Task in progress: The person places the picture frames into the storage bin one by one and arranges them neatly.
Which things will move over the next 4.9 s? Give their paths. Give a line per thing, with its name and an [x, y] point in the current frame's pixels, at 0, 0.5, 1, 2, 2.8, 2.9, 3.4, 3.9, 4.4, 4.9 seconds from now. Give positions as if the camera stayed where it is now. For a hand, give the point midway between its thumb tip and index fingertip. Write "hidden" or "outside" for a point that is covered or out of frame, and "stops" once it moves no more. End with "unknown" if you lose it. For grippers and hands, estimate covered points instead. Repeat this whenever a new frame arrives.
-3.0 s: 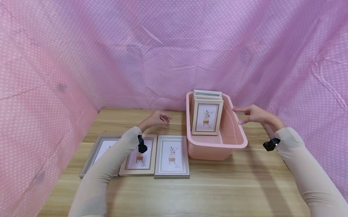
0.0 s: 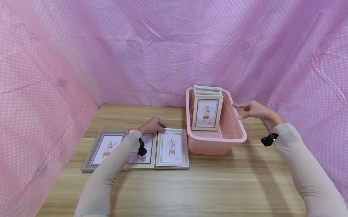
white picture frame: [172, 148] [172, 144] [172, 143] [172, 142] [172, 137] [172, 136] [172, 135] [171, 135] [170, 132] [169, 127]
left hand: [165, 130] [165, 126] [163, 125] [163, 121] [162, 116] [161, 116] [161, 115] [160, 115] [159, 112] [157, 108]

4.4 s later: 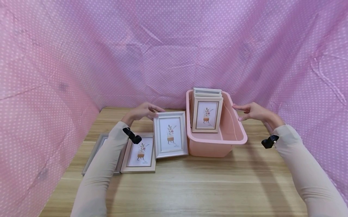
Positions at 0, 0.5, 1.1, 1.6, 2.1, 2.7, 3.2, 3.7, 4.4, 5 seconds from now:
white picture frame: [171, 134] [170, 130] [163, 126] [161, 119] [161, 110] [163, 94] [168, 89] [181, 88] [199, 88] [207, 90]
left hand: [159, 115] [157, 110] [151, 105] [148, 99] [146, 89] [145, 74] [150, 68] [161, 67] [181, 66] [191, 68]

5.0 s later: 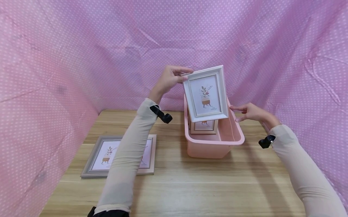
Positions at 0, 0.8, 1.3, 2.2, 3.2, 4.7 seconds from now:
white picture frame: [206, 95] [205, 102] [206, 107] [206, 115] [204, 120] [205, 121]
left hand: [189, 74] [195, 82] [197, 86] [199, 97] [198, 104] [197, 103]

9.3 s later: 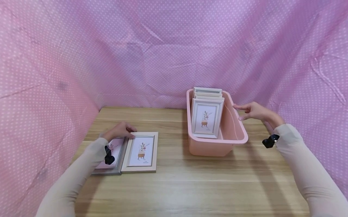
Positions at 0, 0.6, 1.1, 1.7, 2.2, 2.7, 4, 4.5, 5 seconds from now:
cream picture frame with gold trim: [141, 152] [142, 152] [142, 152] [145, 147] [146, 145] [148, 145] [153, 138] [155, 131] [157, 122]
left hand: [133, 135] [136, 137] [137, 136] [142, 130] [143, 126] [144, 125] [148, 117] [147, 111] [147, 101]

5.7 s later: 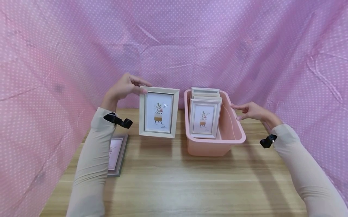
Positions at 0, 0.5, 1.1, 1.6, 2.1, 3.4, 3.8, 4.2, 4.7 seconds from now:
cream picture frame with gold trim: [159, 113] [167, 104] [180, 95] [198, 96] [209, 99] [211, 109] [209, 112] [208, 116] [207, 117]
left hand: [146, 89] [152, 80] [164, 71] [184, 71] [197, 76] [203, 88] [203, 92] [202, 97] [200, 99]

